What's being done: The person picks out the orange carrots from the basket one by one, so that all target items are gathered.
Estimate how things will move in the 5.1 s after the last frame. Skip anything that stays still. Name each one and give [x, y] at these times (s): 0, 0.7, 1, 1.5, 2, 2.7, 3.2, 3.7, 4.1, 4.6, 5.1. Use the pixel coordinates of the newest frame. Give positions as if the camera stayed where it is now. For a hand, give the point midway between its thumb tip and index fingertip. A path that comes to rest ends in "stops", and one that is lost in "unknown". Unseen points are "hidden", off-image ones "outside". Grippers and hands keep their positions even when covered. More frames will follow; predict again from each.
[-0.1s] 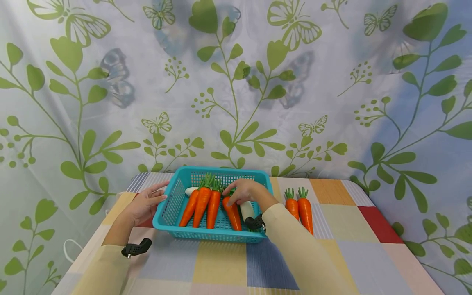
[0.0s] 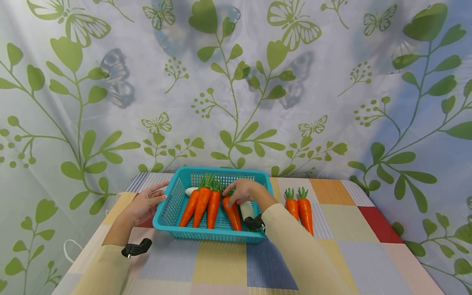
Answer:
orange carrot: [232, 212] [232, 212] [232, 212] [232, 211] [235, 209] [236, 204] [238, 198] [243, 196] [249, 195] [260, 195] [273, 196]
right hand: [228, 202] [229, 205] [229, 205] [230, 205] [231, 202] [232, 196] [235, 185] [242, 180] [249, 179] [263, 179] [278, 180]

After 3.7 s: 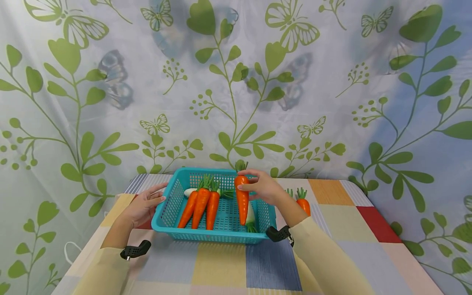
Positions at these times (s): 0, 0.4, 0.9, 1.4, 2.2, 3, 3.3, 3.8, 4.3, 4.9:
orange carrot: [242, 197] [248, 196] [259, 195] [272, 197] [295, 203] [316, 210] [319, 213] [320, 214] stops
right hand: [241, 180] [248, 180] [261, 180] [276, 181] [301, 187] [322, 195] [324, 199] [324, 201] [322, 204] [321, 205]

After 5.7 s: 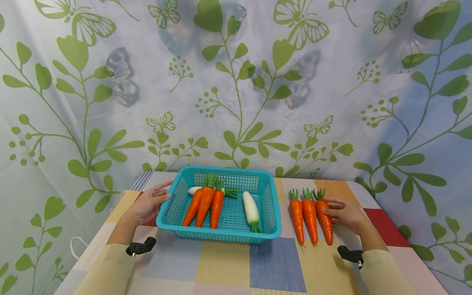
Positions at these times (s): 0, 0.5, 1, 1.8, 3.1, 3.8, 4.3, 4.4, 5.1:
right hand: [326, 206] [327, 206] [327, 207] [328, 206] [321, 200] [303, 196] [287, 195] [284, 194] [253, 188]

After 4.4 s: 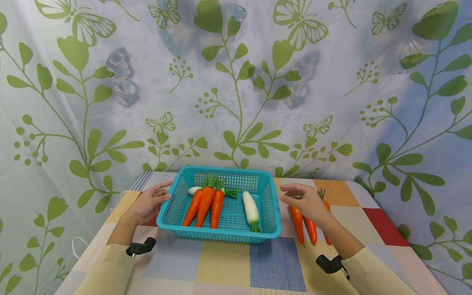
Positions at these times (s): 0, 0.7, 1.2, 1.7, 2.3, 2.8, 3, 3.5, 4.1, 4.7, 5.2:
right hand: [284, 194] [253, 188] [237, 186] [226, 183] [219, 181] [211, 188] [210, 190] [208, 192] [207, 193] [208, 191] [209, 187]

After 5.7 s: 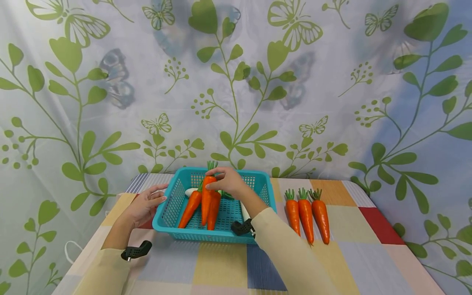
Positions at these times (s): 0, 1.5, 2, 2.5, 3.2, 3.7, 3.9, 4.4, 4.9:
orange carrot: [207, 197] [243, 194] [256, 195] [272, 194] [298, 199] [315, 204] [322, 207] [332, 212] [333, 215]
right hand: [208, 182] [246, 176] [260, 177] [277, 178] [304, 184] [323, 190] [330, 192] [339, 198] [338, 202]

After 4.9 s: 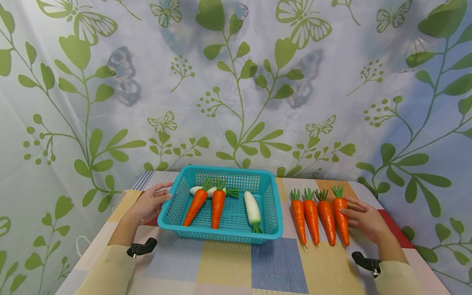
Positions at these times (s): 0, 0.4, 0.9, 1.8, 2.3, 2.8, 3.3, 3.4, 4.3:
right hand: [345, 204] [345, 206] [343, 207] [346, 208] [346, 204] [338, 193] [318, 189] [314, 188] [275, 185]

